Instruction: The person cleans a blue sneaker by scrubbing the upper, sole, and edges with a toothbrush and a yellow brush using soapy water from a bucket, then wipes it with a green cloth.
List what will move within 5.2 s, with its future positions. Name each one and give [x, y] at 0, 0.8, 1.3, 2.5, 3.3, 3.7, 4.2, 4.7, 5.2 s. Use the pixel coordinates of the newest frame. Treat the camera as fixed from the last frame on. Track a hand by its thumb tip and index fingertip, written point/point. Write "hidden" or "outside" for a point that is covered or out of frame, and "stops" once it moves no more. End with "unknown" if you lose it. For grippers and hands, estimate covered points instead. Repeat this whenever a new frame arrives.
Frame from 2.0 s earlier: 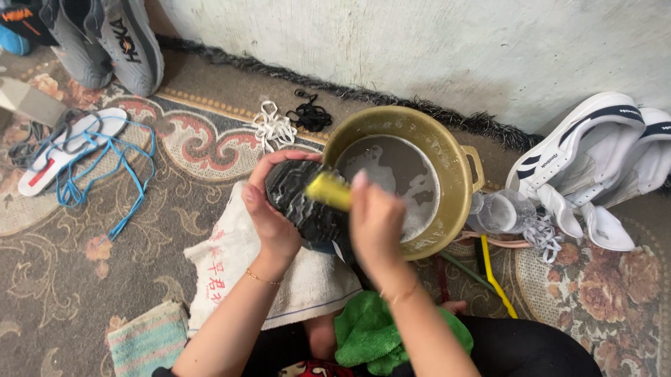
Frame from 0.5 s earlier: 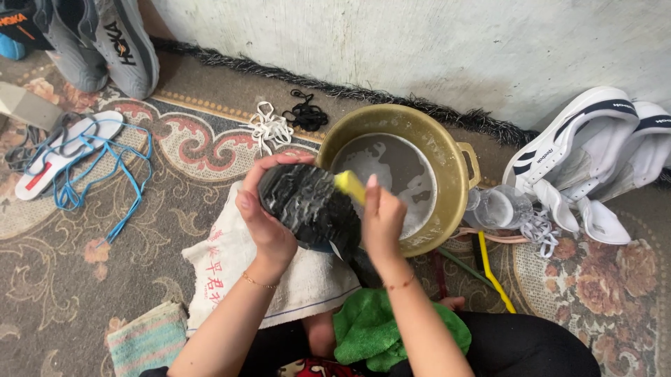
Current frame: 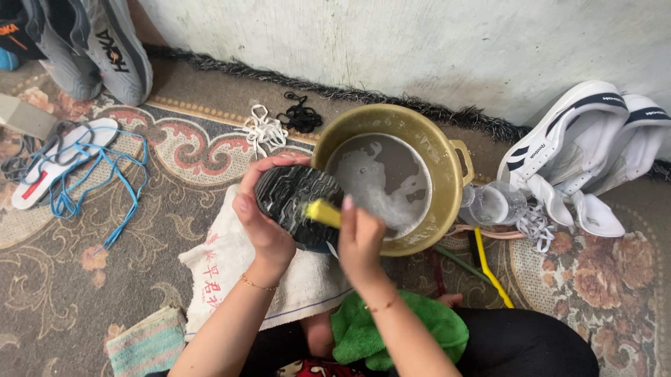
yellow scrub brush: [338, 218] [350, 204] [333, 228] [338, 226] [359, 195] [340, 214] [357, 191] [334, 216] [358, 201]
left hand: [233, 200]/[290, 165] [229, 188]/[287, 156] [233, 184]/[289, 155] [222, 180]/[279, 152] [219, 190]/[279, 159] [227, 193]/[286, 159] [227, 193]/[285, 158] [233, 194]/[291, 159] [225, 190]/[282, 157]
right hand: [341, 198]/[341, 234] [368, 185]/[364, 215] [343, 205]/[348, 232] [346, 206]/[349, 224] [369, 185]/[362, 205] [343, 199]/[340, 217] [365, 181]/[360, 200] [338, 198]/[337, 222] [362, 193]/[358, 217]

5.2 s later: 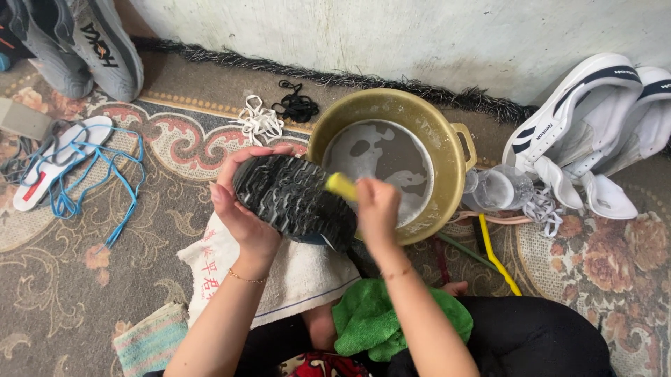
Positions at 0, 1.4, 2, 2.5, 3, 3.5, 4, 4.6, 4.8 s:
yellow scrub brush: [354, 192] [341, 213] [334, 216] [356, 198] [346, 195] [349, 173] [360, 173] [356, 192] [350, 200]
left hand: [207, 187]/[269, 150] [208, 189]/[272, 149] [204, 183]/[268, 144] [195, 189]/[259, 150] [203, 177]/[267, 144] [198, 179]/[262, 145] [193, 187]/[258, 151] stops
right hand: [359, 183]/[355, 207] [346, 193]/[348, 223] [340, 199]/[339, 220] [365, 188]/[362, 205] [329, 186]/[344, 198] [323, 168]/[332, 181] [343, 162]/[352, 172] [353, 174]/[356, 187] [343, 179]/[349, 197]

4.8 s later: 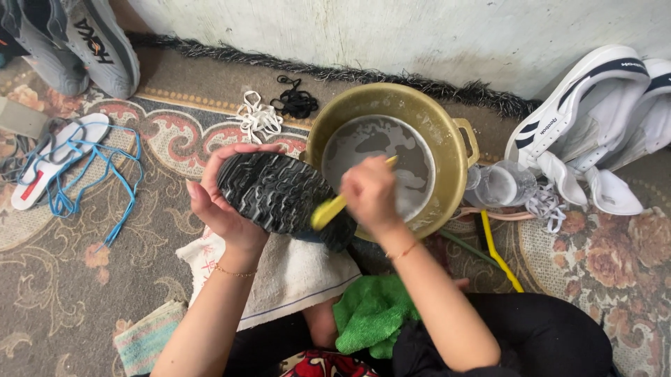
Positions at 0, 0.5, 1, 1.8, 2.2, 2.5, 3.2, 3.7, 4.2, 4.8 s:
yellow scrub brush: [350, 196] [359, 186] [339, 211] [363, 195] [368, 188] [364, 177] [346, 203] [366, 195] [369, 190] [351, 209]
right hand: [343, 175]/[350, 193] [361, 165]/[364, 182] [341, 189]/[347, 210] [372, 178]/[370, 196] [361, 172]/[368, 186] [346, 165]/[354, 178] [330, 197]/[340, 204] [355, 182]/[359, 192] [358, 177]/[362, 188] [345, 195]/[349, 206]

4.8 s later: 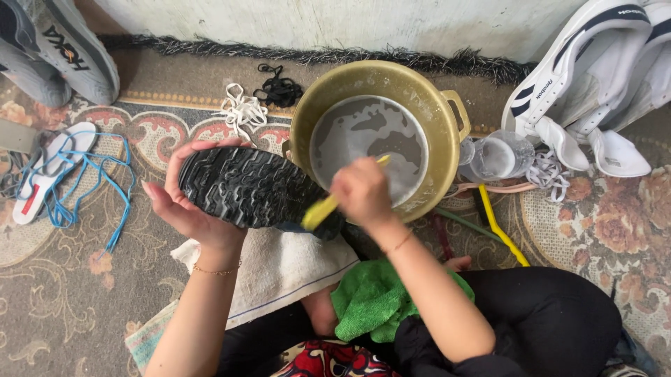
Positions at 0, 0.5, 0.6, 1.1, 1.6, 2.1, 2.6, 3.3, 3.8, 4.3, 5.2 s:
yellow scrub brush: [342, 196] [336, 201] [331, 204] [339, 198] [345, 194] [340, 201] [354, 189] [340, 200] [358, 184] [341, 199] [341, 189]
left hand: [149, 189]/[210, 149] [149, 198]/[212, 153] [148, 197]/[208, 151] [146, 195]/[204, 150] [142, 196]/[200, 151] [149, 200]/[207, 155] [151, 204]/[209, 159] [142, 191]/[198, 155] [141, 194]/[194, 157] [144, 197]/[199, 158] [147, 191]/[203, 152]
right hand: [334, 182]/[340, 193] [339, 186]/[340, 195] [331, 189]/[335, 198] [340, 182]/[342, 192] [346, 177]/[347, 187] [338, 184]/[346, 201] [352, 174]/[362, 191] [339, 178]/[341, 201] [360, 165]/[369, 190] [339, 178]/[345, 203] [334, 183]/[336, 187]

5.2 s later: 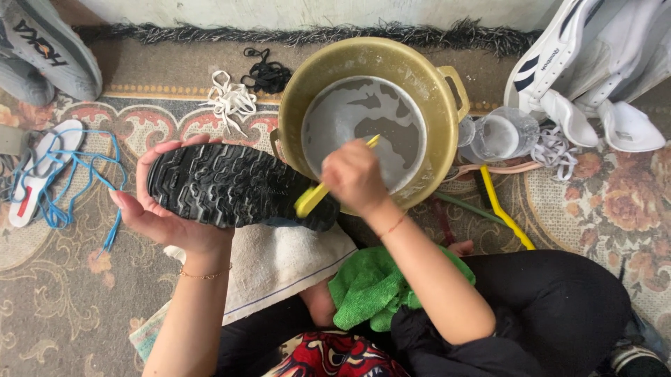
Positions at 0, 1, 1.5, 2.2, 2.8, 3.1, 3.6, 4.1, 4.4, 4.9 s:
yellow scrub brush: [333, 180] [329, 188] [350, 153] [334, 178] [340, 170] [342, 168] [339, 172] [333, 188] [336, 188] [357, 161]
left hand: [117, 195]/[177, 150] [120, 182]/[181, 146] [117, 184]/[174, 147] [117, 184]/[179, 148] [113, 191]/[174, 152] [114, 189]/[172, 151] [114, 188]/[174, 149] [111, 184]/[177, 145] [110, 186]/[174, 149] [110, 190]/[172, 149]
right hand: [324, 175]/[329, 178] [313, 176]/[321, 191] [337, 136]/[343, 160] [308, 167]/[326, 189] [323, 157]/[336, 181] [323, 151]/[332, 176] [323, 157]/[336, 180] [315, 178]/[324, 195] [320, 176]/[330, 196] [345, 146]/[354, 163]

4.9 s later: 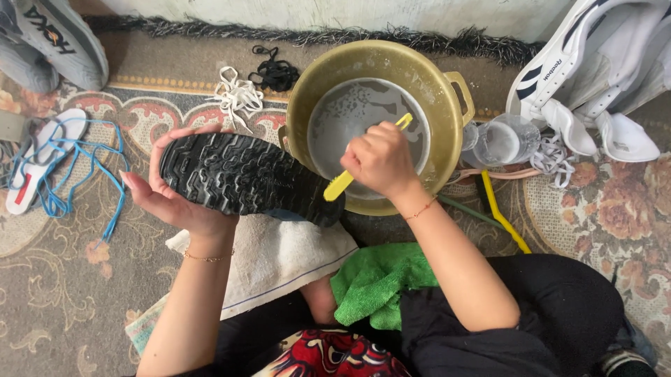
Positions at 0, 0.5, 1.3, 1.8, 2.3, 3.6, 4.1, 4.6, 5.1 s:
blue sneaker with black sole: [248, 177] [246, 175] [246, 178] [245, 177] [245, 176] [239, 195] [245, 209] [249, 214] [238, 224]
yellow scrub brush: [364, 160] [343, 191] [364, 173] [350, 191] [360, 181] [411, 182] [448, 191] [524, 158] [436, 158]
left hand: [127, 176]/[189, 139] [126, 174]/[185, 140] [125, 178]/[185, 143] [126, 176]/[187, 140] [125, 176]/[187, 138] [124, 201]/[175, 160] [155, 216]/[153, 160] [165, 222]/[183, 190] [148, 271]/[145, 238]
right hand: [352, 145]/[361, 162] [327, 180]/[337, 198] [352, 159]/[359, 176] [331, 182]/[346, 201] [344, 171]/[352, 193] [413, 183]/[418, 192] [456, 195]/[459, 195] [506, 153]/[508, 157] [449, 176]/[436, 152]

